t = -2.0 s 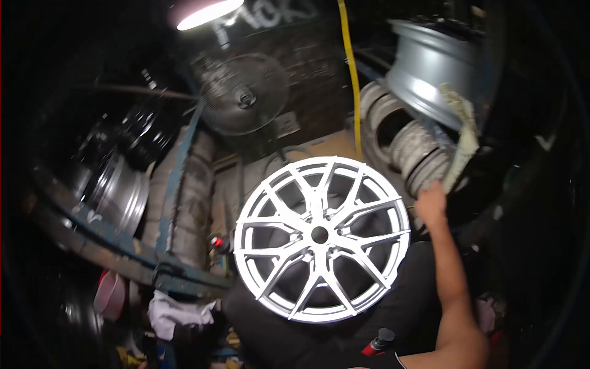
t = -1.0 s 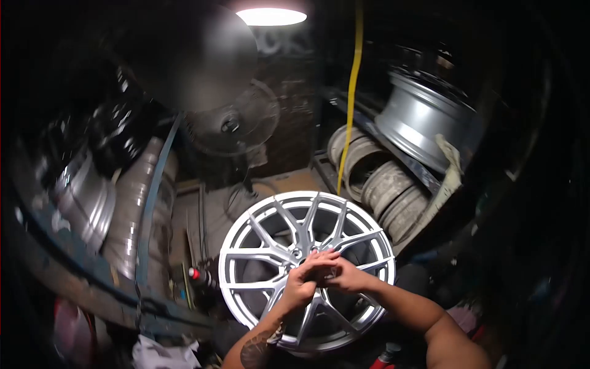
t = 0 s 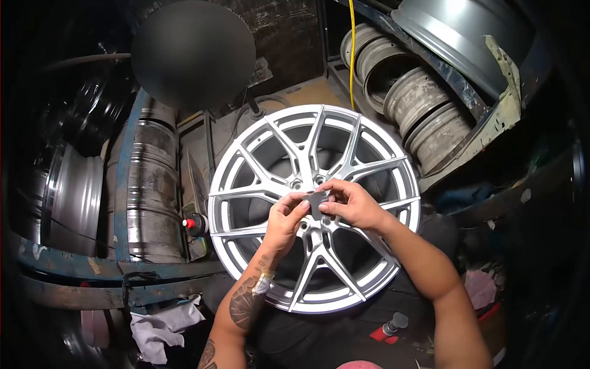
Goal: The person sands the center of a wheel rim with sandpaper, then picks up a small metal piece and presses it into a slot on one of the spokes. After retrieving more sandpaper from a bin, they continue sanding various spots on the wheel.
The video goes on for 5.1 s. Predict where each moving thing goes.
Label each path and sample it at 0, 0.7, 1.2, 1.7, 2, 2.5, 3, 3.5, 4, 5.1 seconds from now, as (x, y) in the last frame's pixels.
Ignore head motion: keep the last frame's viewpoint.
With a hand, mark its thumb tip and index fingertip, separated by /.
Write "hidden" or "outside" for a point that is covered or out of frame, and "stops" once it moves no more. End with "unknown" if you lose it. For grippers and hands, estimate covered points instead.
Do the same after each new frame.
gray sandpaper piece: (317, 203) (310, 203) (313, 200) (312, 201) (312, 207) (310, 214) (313, 213) (311, 222) (316, 220) (318, 227)
left hand: (305, 202)/(307, 195) (302, 206)/(300, 188) (310, 214)/(305, 194) (307, 209)/(305, 199) (306, 210)/(306, 203) (311, 215)/(309, 210) (297, 209)/(285, 184) (282, 213)/(277, 200) (310, 219)/(307, 218) (311, 221)/(311, 219)
right hand: (321, 206)/(316, 193) (318, 205)/(314, 186) (325, 202)/(318, 185) (324, 206)/(319, 196) (321, 207)/(318, 198) (320, 217)/(318, 207) (321, 211)/(322, 207) (318, 217)/(320, 213) (317, 226)/(320, 219) (319, 226)/(323, 225)

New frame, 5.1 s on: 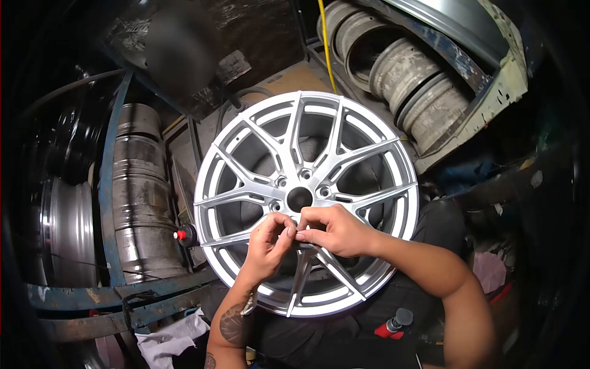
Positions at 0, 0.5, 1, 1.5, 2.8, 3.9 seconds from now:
gray sandpaper piece: (299, 234) (295, 235) (295, 228) (298, 230) (271, 226) (254, 215)
small pink cloth: (489, 270) (489, 270) (489, 270) (489, 270) (512, 283) (508, 291)
left hand: (290, 228)/(290, 227) (288, 224)/(287, 223) (289, 226)/(286, 226) (296, 228)/(291, 228) (276, 228)/(272, 222) (258, 217)/(252, 208)
right hand: (298, 235)/(304, 232) (296, 236)/(302, 235) (298, 241)/(308, 237) (331, 258)/(338, 254) (514, 287)/(521, 282) (493, 253)/(496, 251)

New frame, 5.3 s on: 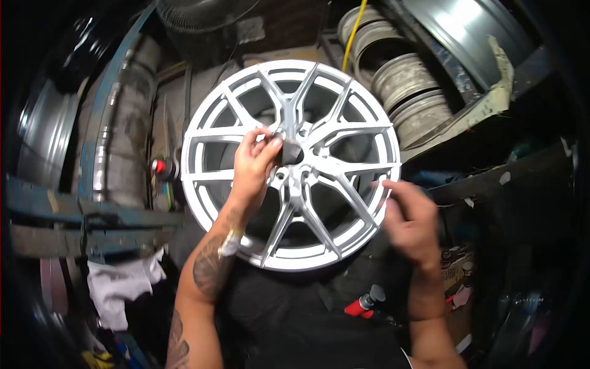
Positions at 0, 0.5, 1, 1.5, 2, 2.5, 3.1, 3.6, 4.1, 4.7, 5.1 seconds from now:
gray sandpaper piece: (287, 152) (305, 158) (291, 152) (274, 140) (268, 135) (270, 138) (280, 143) (277, 140) (278, 141) (278, 142) (282, 146)
left hand: (276, 138)/(270, 131) (298, 147)/(300, 142) (287, 139)/(294, 141) (285, 135)/(283, 132) (280, 133)/(278, 127) (280, 133)/(277, 132) (292, 141)/(288, 138) (290, 138)/(285, 134) (292, 144)/(290, 137) (293, 141)/(292, 140) (297, 146)/(297, 147)
right hand: (389, 204)/(388, 186) (313, 153)/(313, 150) (300, 146)/(300, 141) (302, 154)/(301, 145) (304, 153)/(299, 143) (302, 150)/(296, 138) (305, 151)/(299, 141) (305, 151)/(301, 139) (317, 155)/(301, 144) stops

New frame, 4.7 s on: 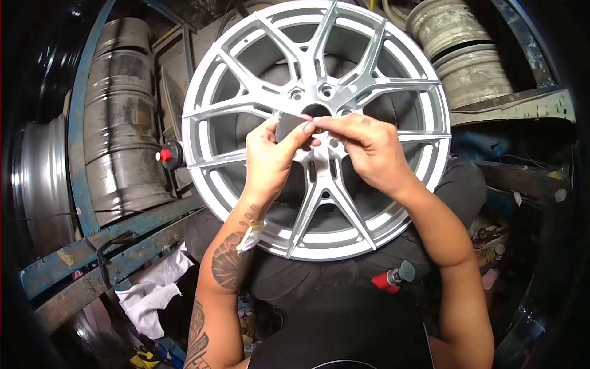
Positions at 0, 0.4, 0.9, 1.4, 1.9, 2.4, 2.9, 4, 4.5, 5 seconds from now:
gray sandpaper piece: (289, 126) (297, 131) (313, 155) (247, 175) (269, 149) (275, 146) (280, 140) hidden hidden hidden
small dark block: (318, 129) (326, 132) (344, 159) (329, 160) (313, 161) (308, 152) hidden (487, 169) hidden hidden
left hand: (310, 124)/(310, 120) (317, 130)/(318, 127) (327, 161)/(326, 155) (273, 199)/(264, 186) (293, 151)/(297, 148) (298, 154)/(300, 146) (305, 146)/(304, 141) (198, 291)/(196, 248) unknown
right hand: (345, 136)/(321, 120) (347, 139)/(326, 124) (355, 168)/(342, 150) (390, 242)/(382, 204) (327, 176)/(318, 154) (339, 170)/(306, 145) (351, 166)/(315, 140) (465, 210)/(465, 183) unknown

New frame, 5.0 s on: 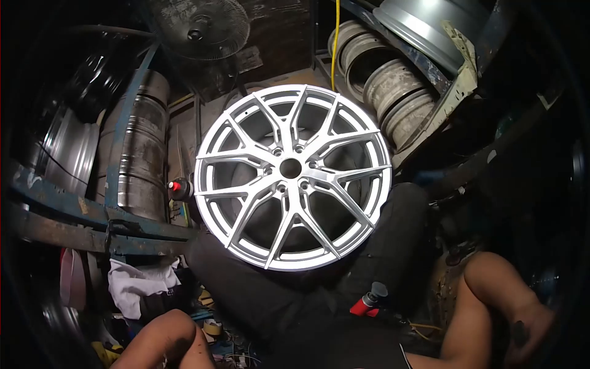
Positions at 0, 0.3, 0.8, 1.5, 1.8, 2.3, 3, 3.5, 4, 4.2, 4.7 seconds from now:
gray sandpaper piece: hidden hidden (233, 224) (245, 221) (251, 213) (265, 200) (256, 175) (264, 184) (266, 182) stops

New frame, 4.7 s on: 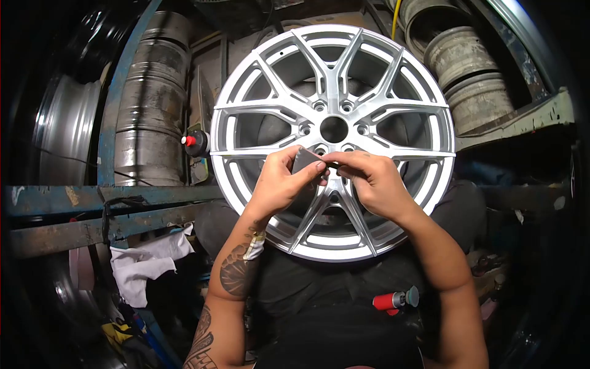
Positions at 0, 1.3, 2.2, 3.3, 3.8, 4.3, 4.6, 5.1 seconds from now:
gray sandpaper piece: (307, 161) (307, 164) hidden (328, 190) (300, 191) (315, 199) (295, 180) (280, 83)
small dark block: (332, 165) hidden (319, 161) (353, 168) (479, 223) hidden hidden hidden
left hand: (322, 164)/(322, 164) (318, 169)/(318, 165) (332, 185)/(331, 179) (340, 203)/(339, 184) (304, 184)/(310, 170) (313, 188)/(309, 192) (307, 184)/(301, 176) (279, 72)/(289, 84)
right hand: (353, 173)/(328, 157) (357, 179)/(335, 166) (349, 172)/(327, 153) (355, 183)/(350, 162) (473, 227)/(478, 211) (491, 287)/(494, 284) (496, 267)/(504, 261) (443, 161)/(449, 135)

